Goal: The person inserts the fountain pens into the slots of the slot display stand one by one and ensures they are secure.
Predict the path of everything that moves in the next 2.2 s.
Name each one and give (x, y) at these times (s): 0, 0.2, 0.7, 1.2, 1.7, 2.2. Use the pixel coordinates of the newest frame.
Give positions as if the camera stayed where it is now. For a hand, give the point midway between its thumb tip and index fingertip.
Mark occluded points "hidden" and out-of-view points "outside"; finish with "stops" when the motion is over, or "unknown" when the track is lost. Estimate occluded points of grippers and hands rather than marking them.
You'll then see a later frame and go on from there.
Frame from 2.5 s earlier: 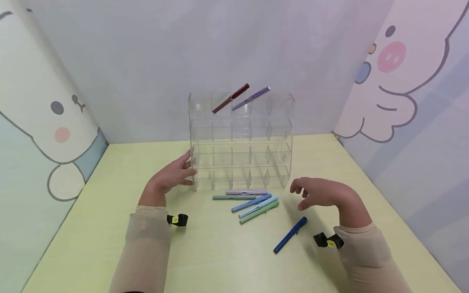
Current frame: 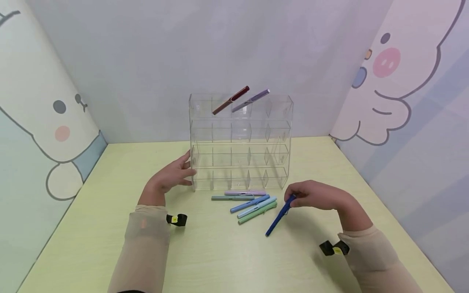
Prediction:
dark blue fountain pen: (281, 215) (282, 209) (278, 195) (270, 182) (267, 167) (273, 144)
right hand: (290, 207) (289, 201) (285, 185) (280, 172) (279, 157) (288, 138)

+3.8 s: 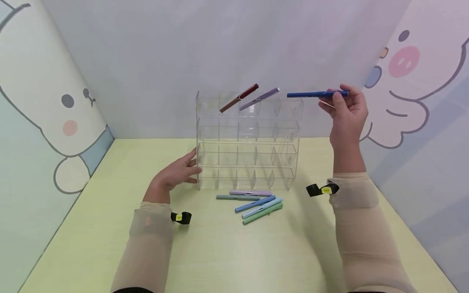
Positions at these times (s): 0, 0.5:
dark blue fountain pen: (317, 94) (308, 86)
right hand: (342, 87) (332, 70)

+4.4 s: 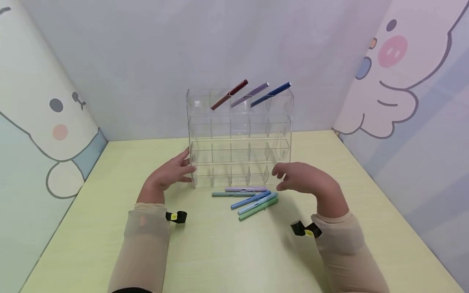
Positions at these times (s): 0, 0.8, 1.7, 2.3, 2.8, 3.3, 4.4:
pale blue fountain pen: (258, 203) (257, 204) (251, 194) (251, 187) (255, 174) (258, 158) (263, 121)
right hand: (277, 185) (275, 200) (264, 186) (256, 180) (259, 160) (269, 143) (284, 114)

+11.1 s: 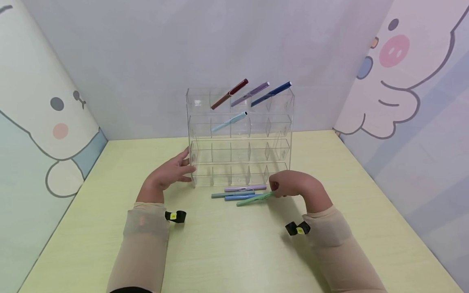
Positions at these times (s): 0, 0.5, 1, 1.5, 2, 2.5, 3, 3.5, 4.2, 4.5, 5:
light green fountain pen: (258, 198) (260, 191) (266, 181) (268, 156) (277, 132) (278, 117) (271, 115) (261, 119) (252, 120) stops
right hand: (279, 195) (272, 185) (270, 171) (279, 147) (296, 127) (298, 112) (287, 106) (275, 109) (264, 112) (262, 112) (259, 112)

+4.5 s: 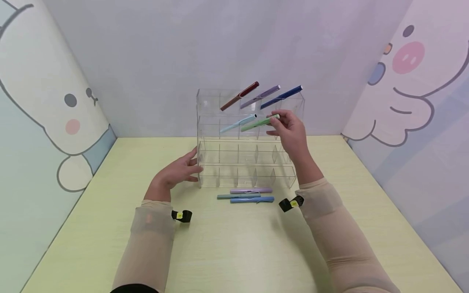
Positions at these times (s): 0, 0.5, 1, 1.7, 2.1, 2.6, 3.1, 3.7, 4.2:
right hand: (272, 115) (269, 115) (270, 115) (272, 114) (282, 113) (298, 126) (302, 134) (275, 169) (264, 197)

